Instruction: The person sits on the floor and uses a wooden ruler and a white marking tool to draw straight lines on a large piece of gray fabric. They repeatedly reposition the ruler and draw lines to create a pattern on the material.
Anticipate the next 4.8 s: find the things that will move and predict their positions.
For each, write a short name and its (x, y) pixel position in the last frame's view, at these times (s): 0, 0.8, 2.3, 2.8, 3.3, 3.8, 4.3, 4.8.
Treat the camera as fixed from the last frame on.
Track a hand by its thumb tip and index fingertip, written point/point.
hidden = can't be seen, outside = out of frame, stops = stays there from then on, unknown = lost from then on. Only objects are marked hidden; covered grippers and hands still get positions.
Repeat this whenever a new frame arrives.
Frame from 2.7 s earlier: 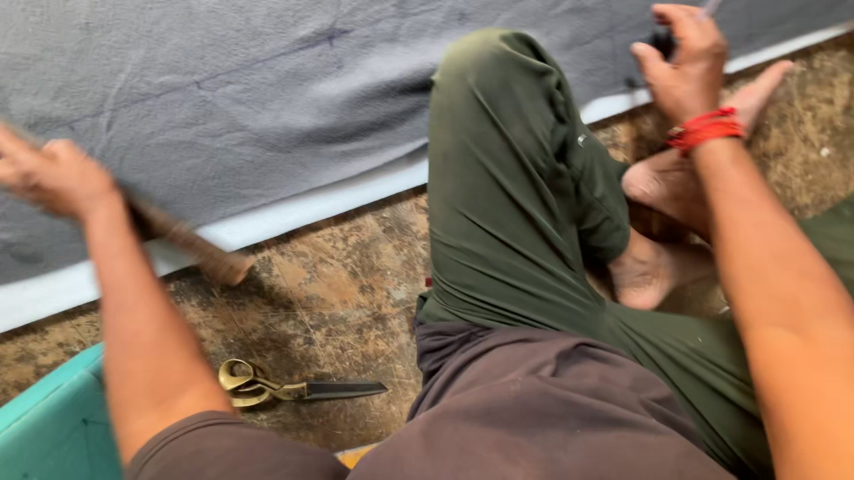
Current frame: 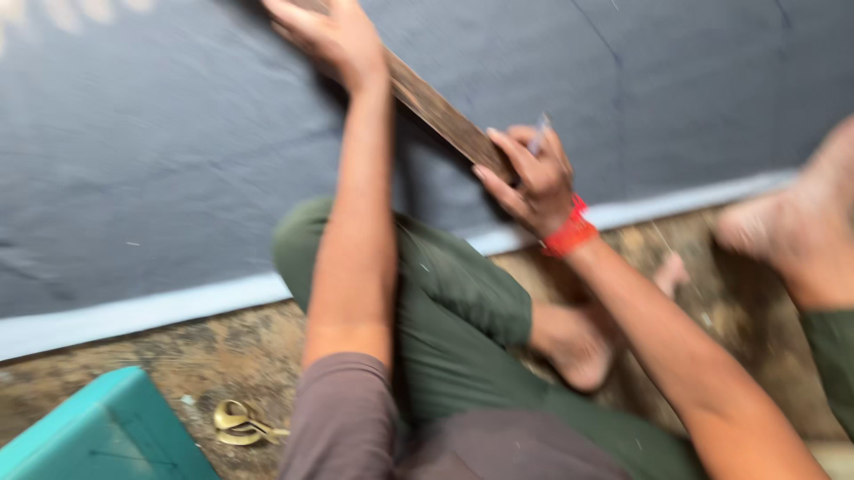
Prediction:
long wooden ruler: (394, 80) (382, 57) outside outside (328, 0) (346, 21) stops
white translucent pen: (538, 136) (549, 159) (544, 164) (543, 166) (542, 166) (542, 169) stops
left hand: outside outside outside outside outside outside (289, 1)/outside outside
right hand: (479, 172)/(494, 133) (485, 194)/(505, 150) (486, 185)/(502, 149) (484, 186)/(500, 150) stops

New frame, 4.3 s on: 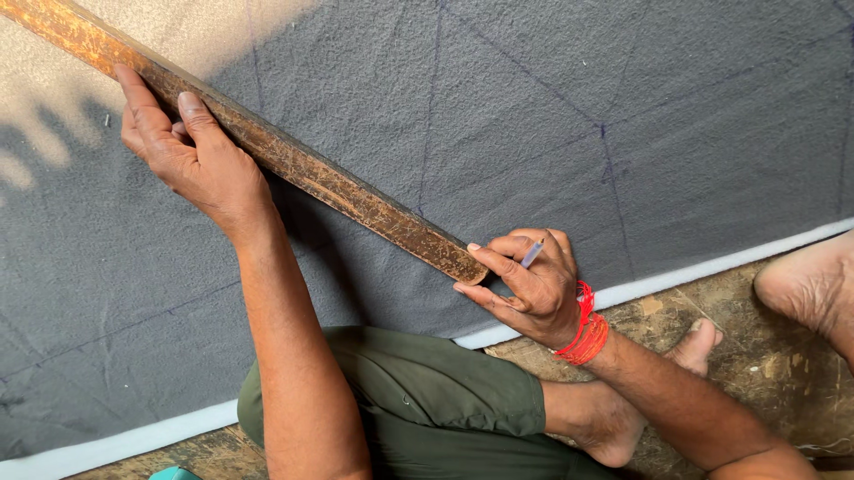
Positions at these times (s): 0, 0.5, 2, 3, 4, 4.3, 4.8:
long wooden ruler: (247, 133) (244, 130) (348, 167) (226, 92) (326, 151) (345, 146) (252, 218)
white translucent pen: (528, 257) (534, 255) (452, 173) hidden hidden (464, 195) (362, 261)
left hand: (187, 106)/(123, 74) (192, 101)/(127, 72) (221, 108)/(160, 103) (273, 105)/(158, 61) (263, 103)/(184, 72) (256, 82)/(200, 68) (129, 82)/(36, 109)
right hand: (462, 289)/(475, 249) (464, 282)/(477, 244) (423, 178)/(440, 179) outside (272, 103)/(284, 97) (440, 198)/(439, 186) (351, 303)/(331, 265)

